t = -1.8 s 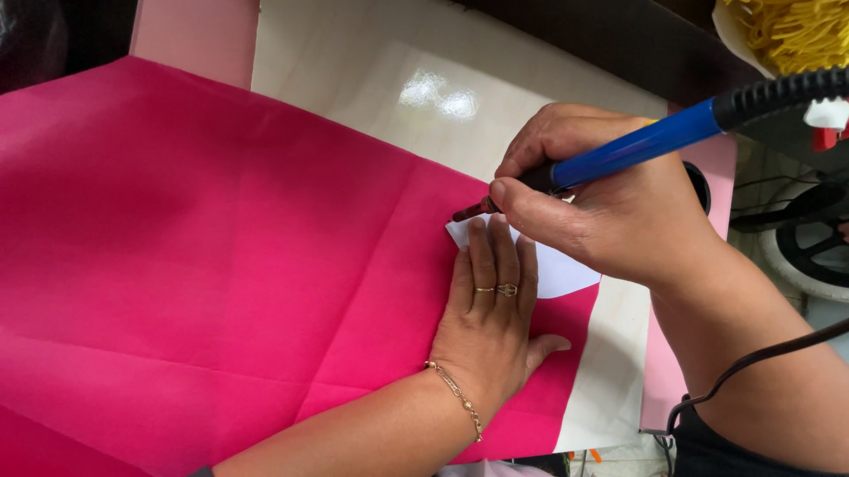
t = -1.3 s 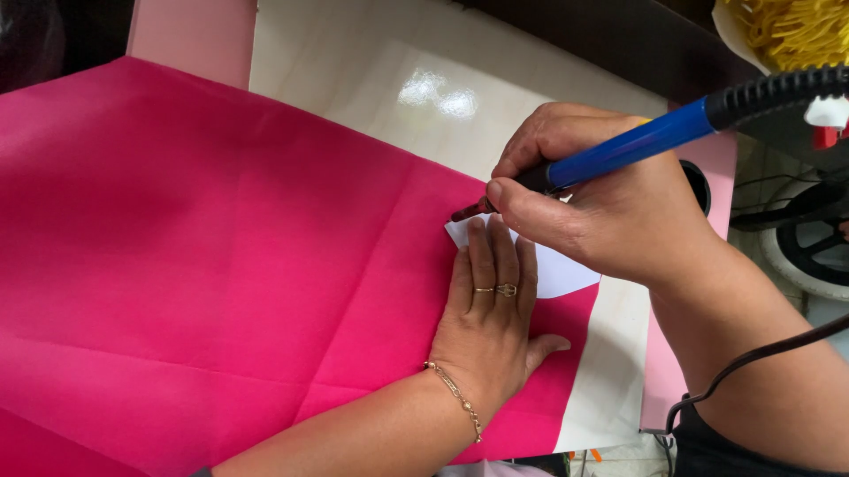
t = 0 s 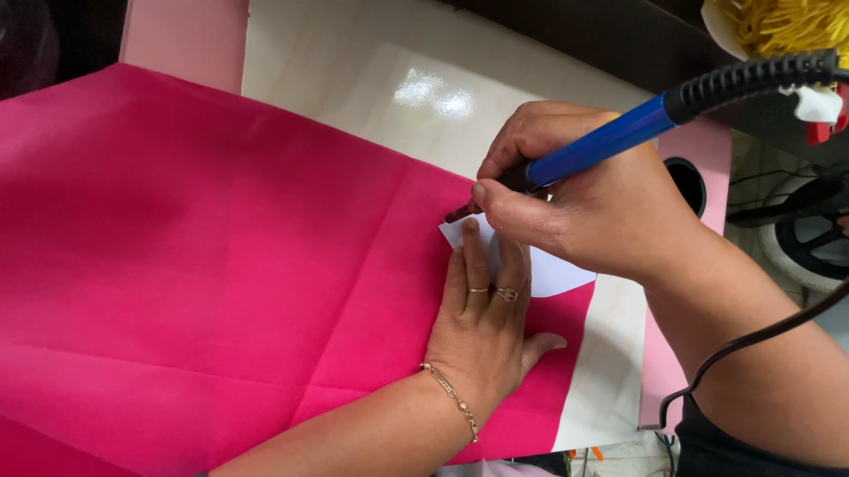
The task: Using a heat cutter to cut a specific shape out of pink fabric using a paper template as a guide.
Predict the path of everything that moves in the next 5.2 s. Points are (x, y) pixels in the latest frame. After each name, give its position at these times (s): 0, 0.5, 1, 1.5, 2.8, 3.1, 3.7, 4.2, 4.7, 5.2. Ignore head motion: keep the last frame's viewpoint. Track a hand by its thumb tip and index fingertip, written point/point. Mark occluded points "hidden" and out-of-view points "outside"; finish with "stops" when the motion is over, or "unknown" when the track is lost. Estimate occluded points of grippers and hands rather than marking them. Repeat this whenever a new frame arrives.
blue corded heat cutter: (600, 144) (602, 142) (603, 137) (606, 135) (622, 127) (621, 128) (627, 123) (634, 122) (645, 119) (655, 119)
right hand: (488, 183)/(487, 194) (494, 183)/(491, 192) (489, 182)/(490, 192) (492, 180)/(493, 189) (502, 175)/(507, 184) (503, 175)/(509, 185) (511, 172)/(513, 180) (517, 170)/(520, 178) (526, 170)/(529, 175) (534, 167)/(540, 173)

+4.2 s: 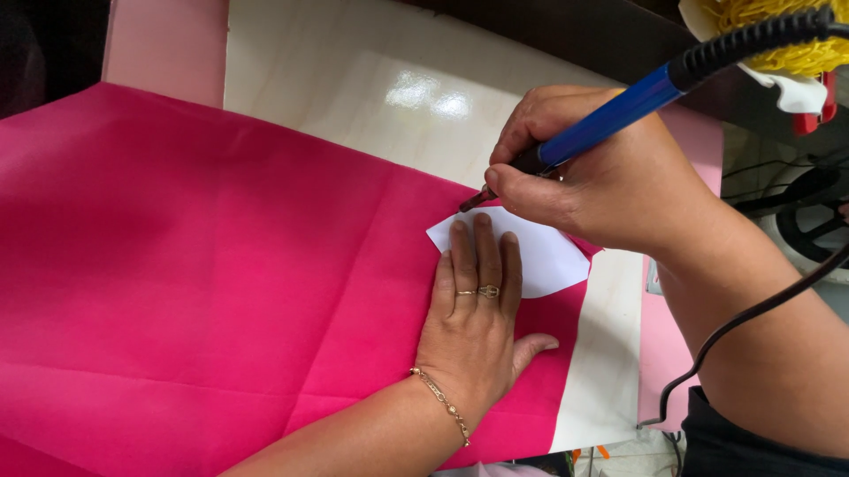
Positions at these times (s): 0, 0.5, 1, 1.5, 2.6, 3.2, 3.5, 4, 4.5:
blue corded heat cutter: (608, 119) (619, 116) (629, 115) (636, 115) (656, 127) (672, 144) (677, 148) (688, 157) (696, 165)
right hand: (495, 171)/(498, 179) (505, 171)/(508, 176) (512, 168)/(518, 173) (517, 167)/(523, 173) (534, 168)/(540, 174) (543, 176)/(554, 181) (548, 178)/(559, 183) (556, 180)/(570, 186) (567, 183)/(584, 189)

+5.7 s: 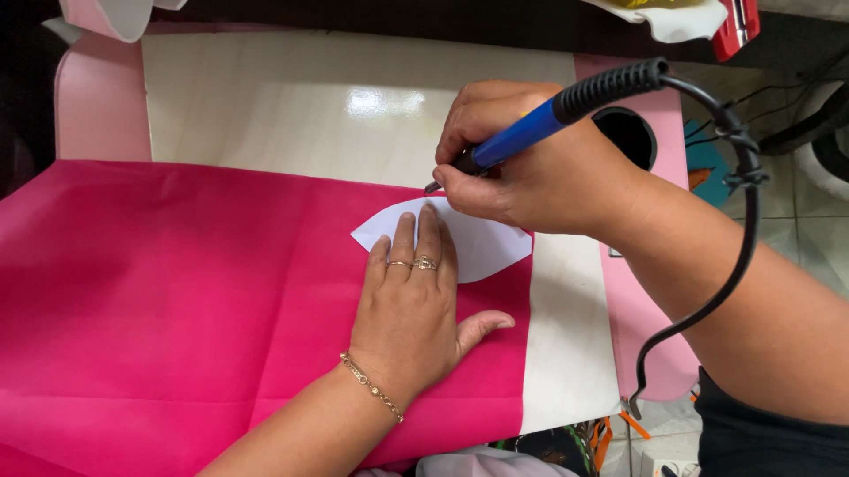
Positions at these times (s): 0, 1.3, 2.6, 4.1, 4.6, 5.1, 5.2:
blue corded heat cutter: (520, 135) (534, 139) (447, 144) (402, 156) (415, 147) (447, 133) (452, 131)
right hand: (439, 170)/(447, 177) (449, 176)/(455, 179) (346, 189)/(357, 200) (317, 204)/(331, 213) (334, 194)/(341, 206) (358, 184)/(367, 189) (359, 185)/(372, 189)

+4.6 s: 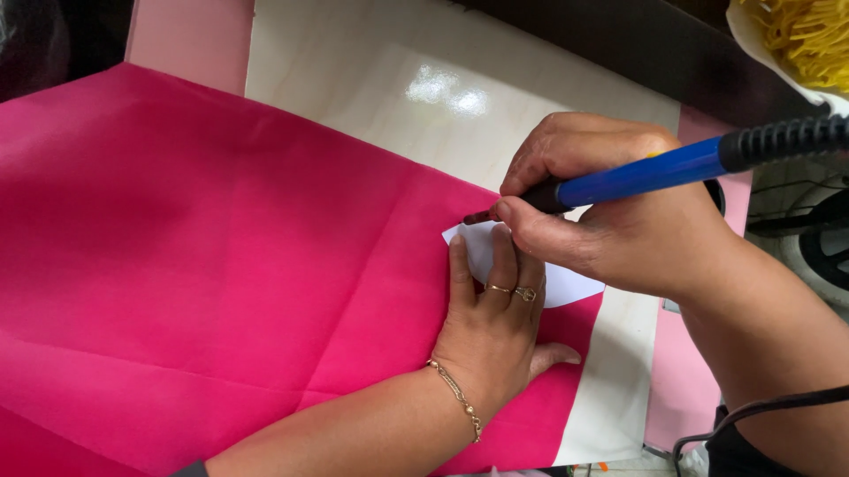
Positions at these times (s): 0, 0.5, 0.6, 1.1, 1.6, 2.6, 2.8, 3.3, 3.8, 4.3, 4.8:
blue corded heat cutter: (641, 176) (667, 168) (671, 167) (672, 167) (661, 169) (620, 179) (612, 180) (612, 175) (636, 159) (669, 154) (685, 151)
right hand: (506, 197)/(514, 212) (522, 191)/(535, 199) (523, 192)/(538, 200) (527, 191)/(543, 200) (524, 191)/(532, 206) (476, 209)/(496, 220) (475, 209)/(492, 219) (482, 210)/(495, 219) (506, 198)/(509, 205) (521, 192)/(535, 199) (535, 187)/(548, 198)

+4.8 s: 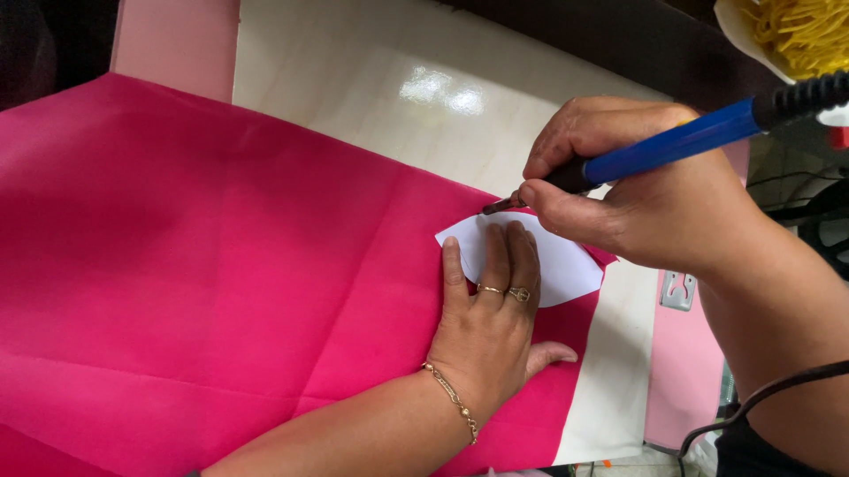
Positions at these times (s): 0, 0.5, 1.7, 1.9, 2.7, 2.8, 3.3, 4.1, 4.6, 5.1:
blue corded heat cutter: (670, 144) (673, 149) (624, 156) (623, 157) (664, 148) (660, 149) (665, 152) (684, 152) stops
right hand: (522, 184)/(536, 195) (527, 185)/(538, 195) (496, 194)/(505, 205) (495, 195)/(504, 206) (516, 186)/(533, 197) (514, 190)/(529, 197) (524, 187)/(540, 197) (539, 187)/(556, 197) stops

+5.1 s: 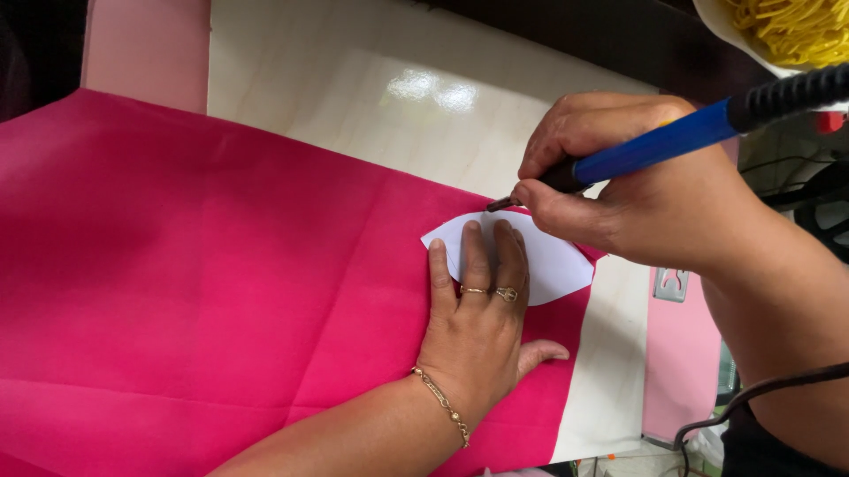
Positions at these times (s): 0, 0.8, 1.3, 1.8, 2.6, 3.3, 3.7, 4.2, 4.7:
blue corded heat cutter: (653, 146) (675, 146) (684, 151) (690, 152) (682, 159) (709, 156) (713, 158) (680, 158) (676, 159)
right hand: (520, 186)/(531, 192) (530, 184)/(547, 194) (543, 186)/(555, 195) (547, 185)/(565, 192) (544, 189)/(562, 195) (564, 185)/(582, 195) (569, 187)/(587, 196) (542, 192)/(563, 195) (537, 193)/(557, 196)

